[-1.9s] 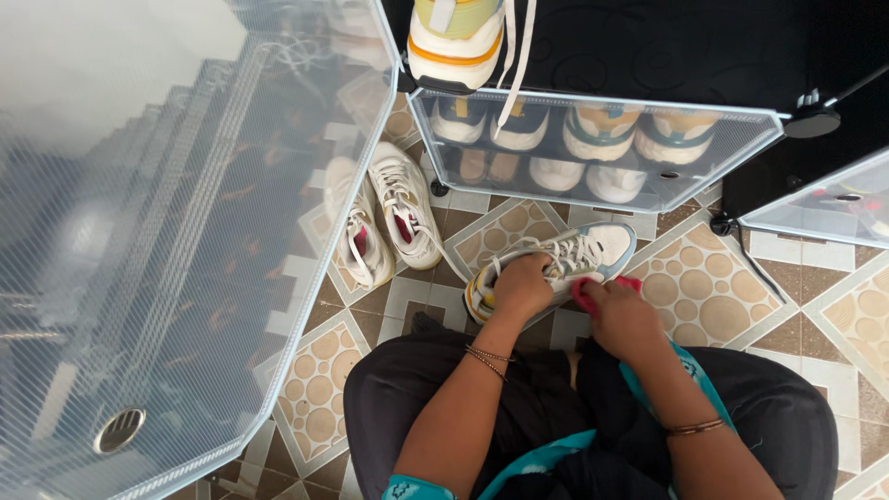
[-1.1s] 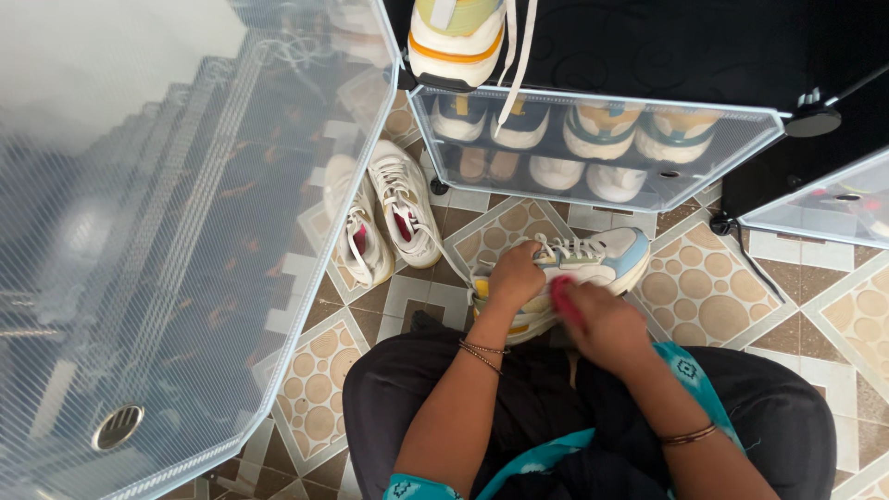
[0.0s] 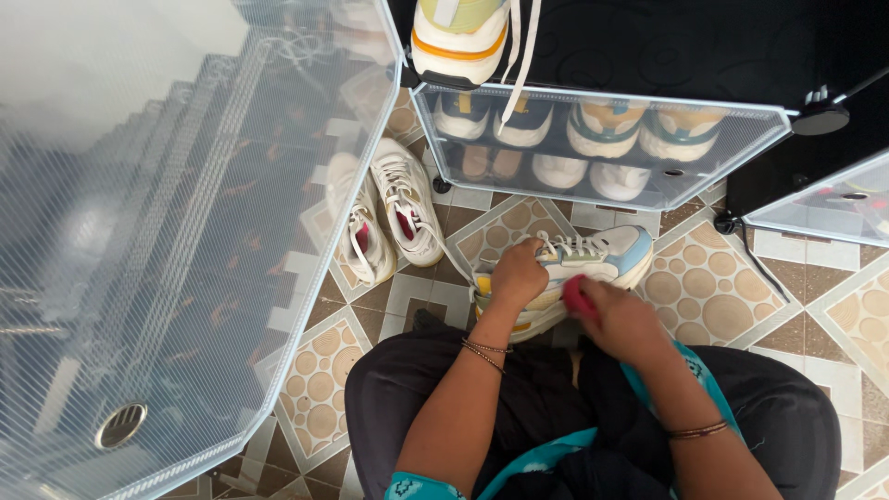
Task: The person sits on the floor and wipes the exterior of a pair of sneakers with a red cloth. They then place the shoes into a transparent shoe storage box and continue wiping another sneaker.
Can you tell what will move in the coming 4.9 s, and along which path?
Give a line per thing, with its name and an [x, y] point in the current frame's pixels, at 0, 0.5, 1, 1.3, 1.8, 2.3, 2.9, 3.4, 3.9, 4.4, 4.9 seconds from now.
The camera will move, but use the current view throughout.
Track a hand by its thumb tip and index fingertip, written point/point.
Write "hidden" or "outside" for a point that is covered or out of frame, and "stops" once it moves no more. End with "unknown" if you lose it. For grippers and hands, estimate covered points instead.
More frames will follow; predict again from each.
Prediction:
red cloth: [579, 296] [596, 278] [577, 271] [611, 252] [613, 251] [618, 254] [581, 267] [585, 264] [612, 265] [632, 269] [630, 266]
left hand: [535, 263]/[541, 241] [534, 264]/[542, 243] [537, 264]/[543, 242] [535, 264]/[543, 241] [536, 265]/[545, 242] [537, 265]/[551, 243] [541, 271]/[551, 258] [542, 271]/[553, 259] [542, 270]/[552, 258] [543, 267]/[548, 255] [533, 259]/[513, 231]
right hand: [578, 314]/[585, 279] [594, 292]/[606, 265] [590, 292]/[576, 268] [614, 275]/[604, 249] [613, 276]/[609, 248] [625, 273]/[617, 245] [586, 287]/[585, 259] [591, 287]/[593, 259] [613, 284]/[618, 262] [632, 280]/[638, 261] [624, 277]/[635, 254]

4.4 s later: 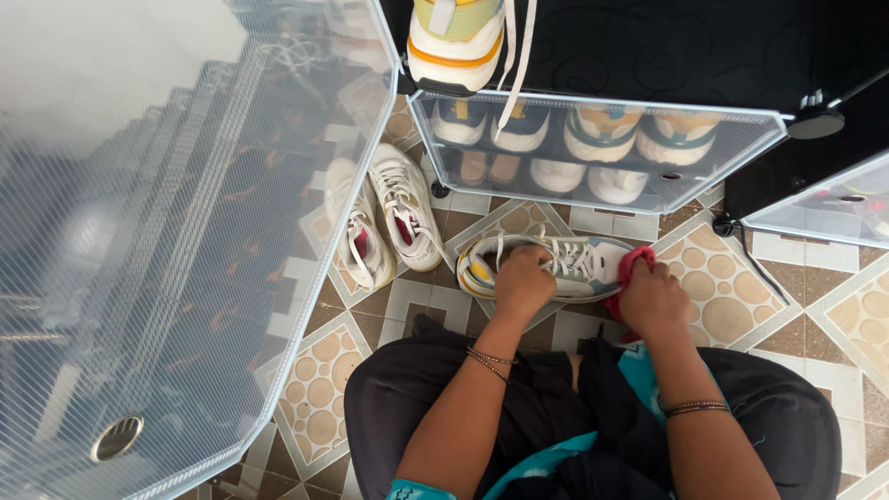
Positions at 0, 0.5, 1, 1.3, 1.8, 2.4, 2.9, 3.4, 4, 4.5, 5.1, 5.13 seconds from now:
white sneaker with blue toe trim and yellow heel: [550, 268] [548, 267] [549, 269] [549, 269] [548, 271] [550, 276] [557, 261] [558, 261] [558, 261] [571, 265] [579, 269] [579, 270]
red cloth: [632, 272] [630, 270] [633, 268] [606, 263] [597, 263] [594, 271] [621, 256] [632, 255] [616, 249] [610, 253] [571, 255] [568, 259]
left hand: [543, 270]/[548, 258] [533, 263]/[513, 234] [536, 265]/[526, 239] [534, 266]/[529, 244] [533, 265]/[527, 249] [530, 248]/[527, 269] [544, 253]/[546, 261] [541, 254]/[541, 265] [539, 258]/[533, 267] [547, 264]/[547, 263] stops
right hand: [632, 284]/[638, 264] [624, 280]/[635, 257] [627, 280]/[640, 258] [614, 287]/[612, 257] [599, 285]/[600, 258] [599, 289]/[595, 261] [625, 277]/[623, 250] [634, 274]/[630, 244] [621, 271]/[608, 243] [617, 275]/[600, 247] [588, 277]/[571, 251] [584, 280]/[564, 256]

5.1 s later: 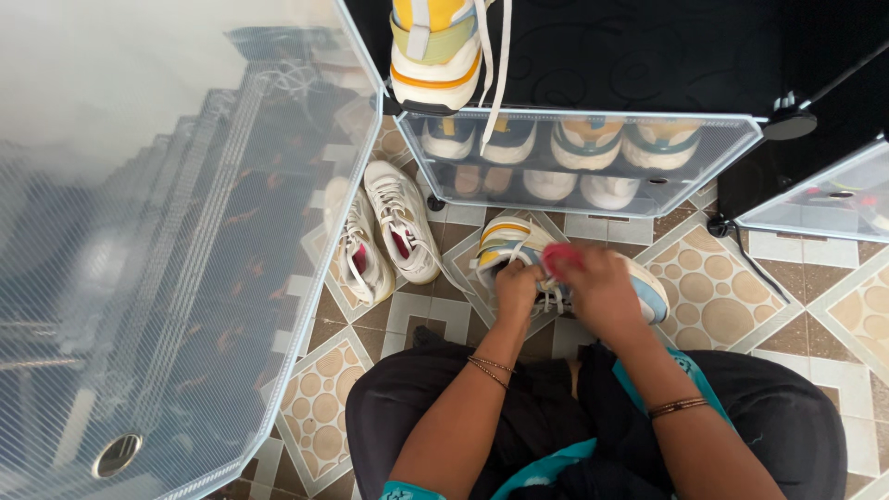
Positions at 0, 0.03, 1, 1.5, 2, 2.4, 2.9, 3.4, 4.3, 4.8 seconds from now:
white sneaker with blue toe trim and yellow heel: [572, 272] [572, 273] [570, 273] [571, 274] [572, 273] [574, 272] [574, 271] [575, 268] [562, 277] [552, 277]
red cloth: [561, 260] [558, 264] [600, 270] [627, 280] [637, 280] [640, 276] [650, 281] [645, 271] [601, 270] [603, 267]
left hand: [538, 271]/[538, 274] [538, 272]/[539, 274] [543, 272]/[545, 274] [547, 270]/[549, 270] [548, 267]/[550, 267] [551, 265]/[550, 268] [560, 268]/[549, 274] [552, 287]/[558, 271] [553, 283]/[556, 270] [549, 282]/[548, 268]
right hand: [579, 280]/[560, 256] [575, 284]/[554, 261] [613, 275]/[593, 257] [645, 287]/[623, 265] [655, 287]/[635, 264] [656, 284]/[640, 264] [663, 285]/[649, 266] [653, 284]/[642, 262] [612, 292]/[599, 268] [616, 291]/[602, 266]

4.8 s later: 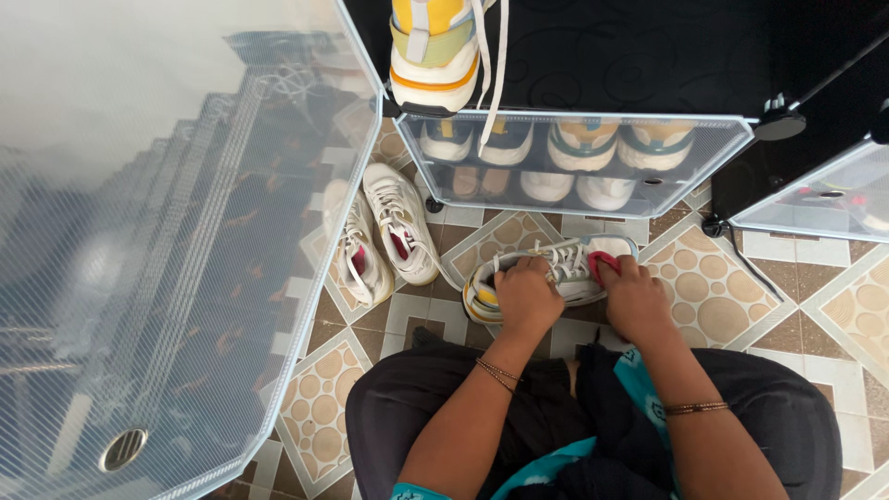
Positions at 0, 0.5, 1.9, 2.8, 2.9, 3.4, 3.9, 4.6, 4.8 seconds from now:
red cloth: [601, 268] [633, 269] [589, 296] [569, 298] [570, 301] stops
left hand: [548, 283]/[547, 268] [546, 284]/[543, 274] [538, 272]/[531, 264] [545, 275]/[533, 268] [545, 275]/[534, 268] [544, 276]/[541, 272] [530, 278]/[530, 260] [527, 279]/[524, 267] [533, 284]/[525, 270]
right hand: [615, 292]/[601, 266] [633, 283]/[631, 252] [600, 307]/[584, 280] [578, 315]/[561, 287] [579, 316]/[561, 291] [578, 315]/[561, 287] [581, 310]/[568, 285] [583, 316]/[568, 294] [585, 309]/[570, 290]

